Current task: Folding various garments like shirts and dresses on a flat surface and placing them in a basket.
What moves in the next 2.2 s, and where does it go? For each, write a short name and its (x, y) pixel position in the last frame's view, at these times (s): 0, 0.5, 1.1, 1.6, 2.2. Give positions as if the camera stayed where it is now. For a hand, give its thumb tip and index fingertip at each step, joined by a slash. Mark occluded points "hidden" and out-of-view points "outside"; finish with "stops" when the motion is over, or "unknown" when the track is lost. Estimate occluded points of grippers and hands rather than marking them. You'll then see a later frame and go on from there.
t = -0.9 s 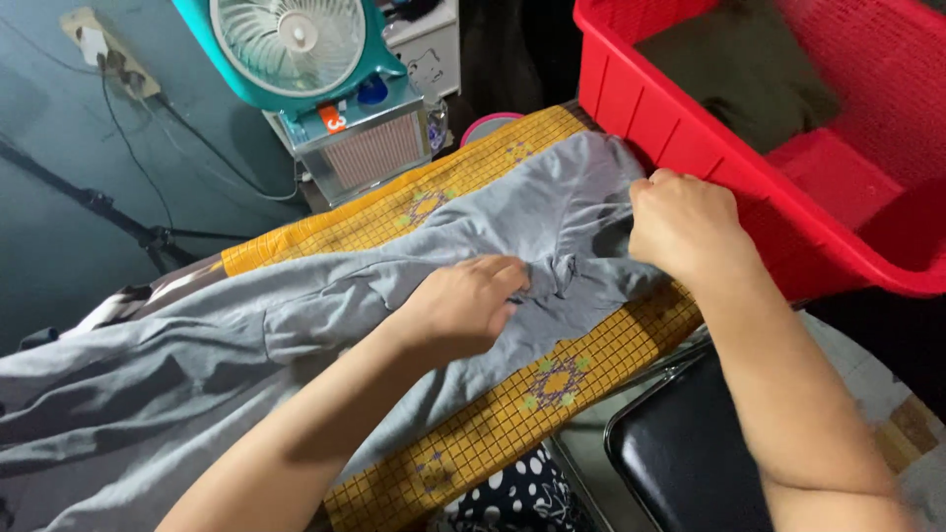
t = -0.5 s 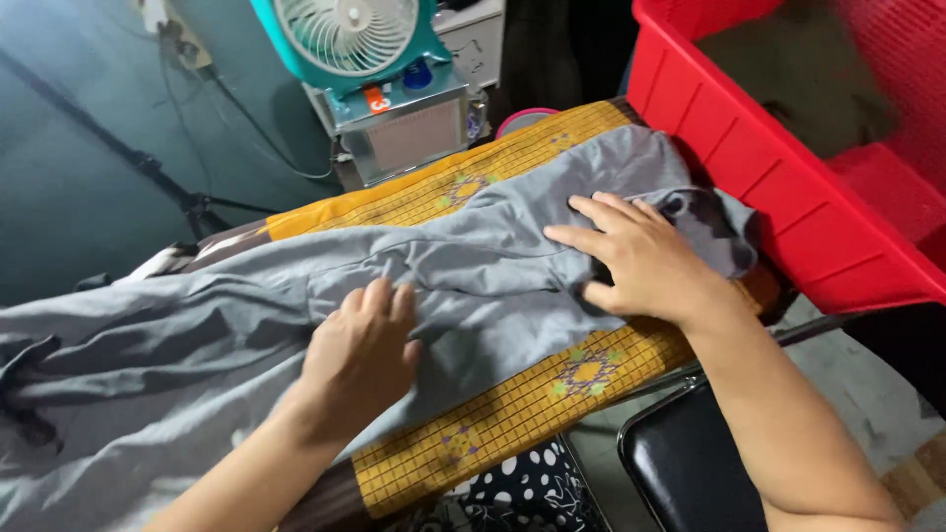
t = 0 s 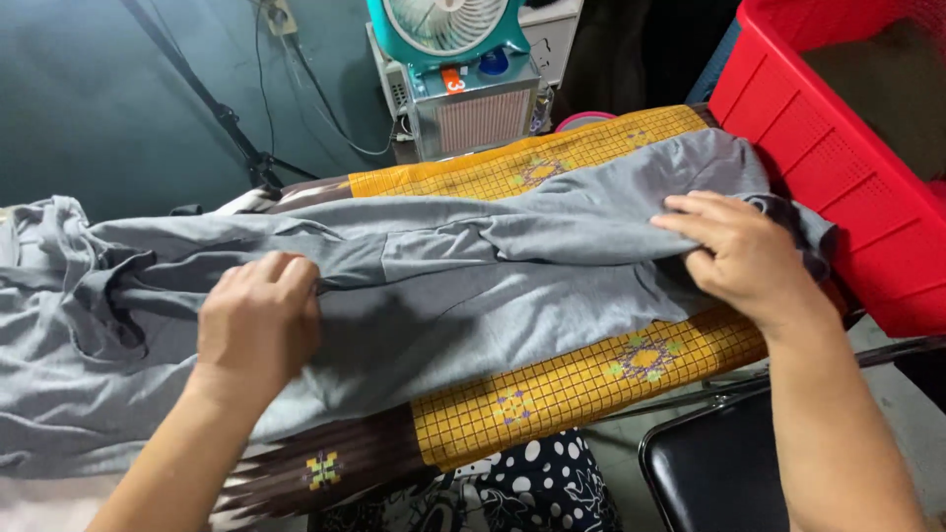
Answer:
long light grey garment: (392, 281) (408, 288) (376, 311) (327, 314) (359, 342)
left hand: (303, 298)/(305, 294) (385, 324)/(396, 291) (201, 345)/(191, 314) outside (72, 394)/(21, 366)
right hand: (702, 256)/(655, 223) (590, 288)/(566, 242) (487, 329)/(474, 283) (340, 294)/(348, 290) (153, 246)/(123, 220)

